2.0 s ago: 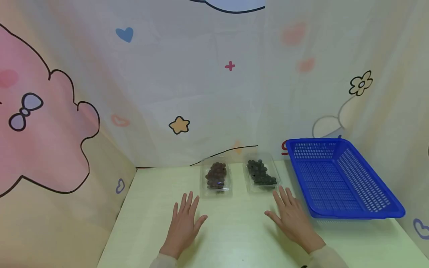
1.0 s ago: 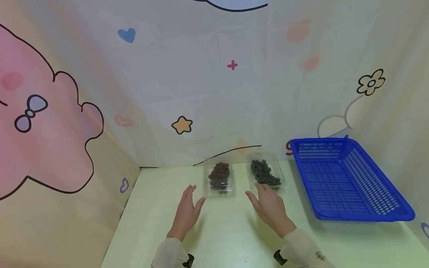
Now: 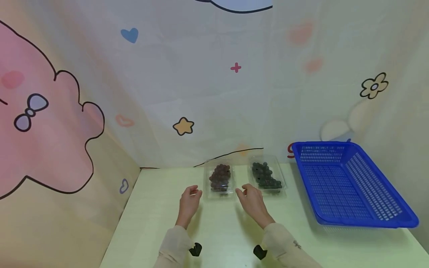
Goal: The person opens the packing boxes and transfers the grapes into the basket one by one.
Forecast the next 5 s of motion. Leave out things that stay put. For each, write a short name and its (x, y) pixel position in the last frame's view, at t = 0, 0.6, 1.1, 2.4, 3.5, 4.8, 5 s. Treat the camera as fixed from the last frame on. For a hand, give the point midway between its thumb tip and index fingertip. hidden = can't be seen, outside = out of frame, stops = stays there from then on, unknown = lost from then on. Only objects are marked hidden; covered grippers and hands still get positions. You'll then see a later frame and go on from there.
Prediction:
clear plastic box of red grapes: (220, 178) (220, 178) (221, 178) (221, 178) (222, 186) (224, 195) (223, 196)
left hand: (202, 184) (204, 184) (207, 185) (211, 188) (212, 196) (212, 205) (212, 207)
right hand: (240, 184) (237, 182) (236, 183) (236, 189) (238, 196) (239, 206) (239, 208)

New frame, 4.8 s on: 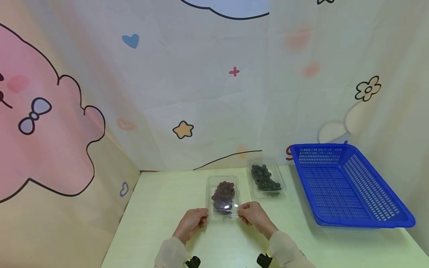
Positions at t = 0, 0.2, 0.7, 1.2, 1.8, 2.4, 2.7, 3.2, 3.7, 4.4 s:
clear plastic box of red grapes: (223, 197) (223, 198) (224, 202) (224, 207) (225, 214) (225, 219) stops
left hand: (212, 207) (212, 209) (212, 214) (212, 219) (212, 227) (212, 232) stops
right hand: (238, 208) (239, 210) (239, 215) (241, 219) (241, 228) (242, 233) stops

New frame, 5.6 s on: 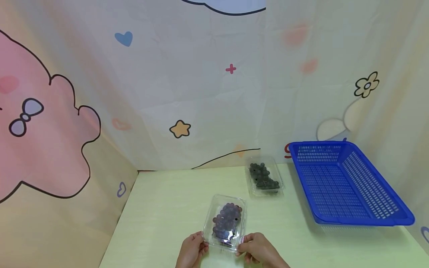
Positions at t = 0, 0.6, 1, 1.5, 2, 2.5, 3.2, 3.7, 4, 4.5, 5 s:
left hand: (208, 228) (207, 226) (207, 225) (206, 224) (206, 224) (206, 224) (205, 223) (205, 222) (204, 221) (204, 218) (204, 217)
right hand: (240, 240) (237, 243) (237, 242) (237, 242) (245, 229) (253, 213) (255, 204) (252, 207) (252, 210) (253, 215) (254, 220)

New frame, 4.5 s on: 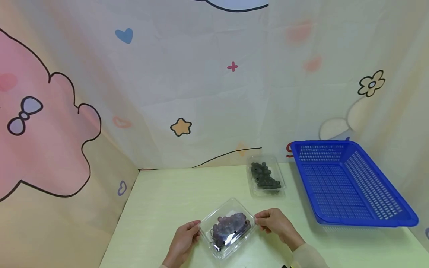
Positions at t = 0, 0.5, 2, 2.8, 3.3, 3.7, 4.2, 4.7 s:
left hand: (205, 217) (204, 216) (208, 207) (210, 204) (208, 204) (205, 211) (205, 221) (206, 230)
right hand: (254, 214) (255, 220) (256, 231) (257, 236) stops

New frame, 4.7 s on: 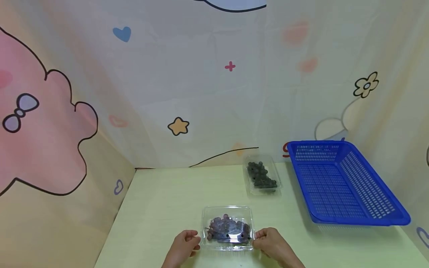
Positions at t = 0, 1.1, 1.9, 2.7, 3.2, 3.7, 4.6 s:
right hand: (253, 236) (253, 237) (254, 231) (244, 220) (228, 219) (209, 227) (204, 233)

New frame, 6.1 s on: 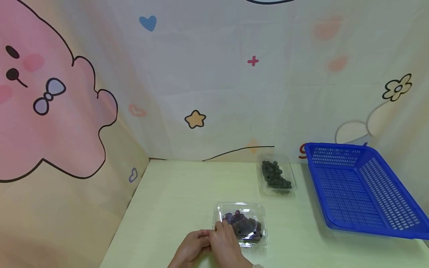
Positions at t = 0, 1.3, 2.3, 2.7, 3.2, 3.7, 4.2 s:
right hand: (217, 230) (219, 229) (218, 229) (218, 228) (215, 228) (217, 222) (220, 221)

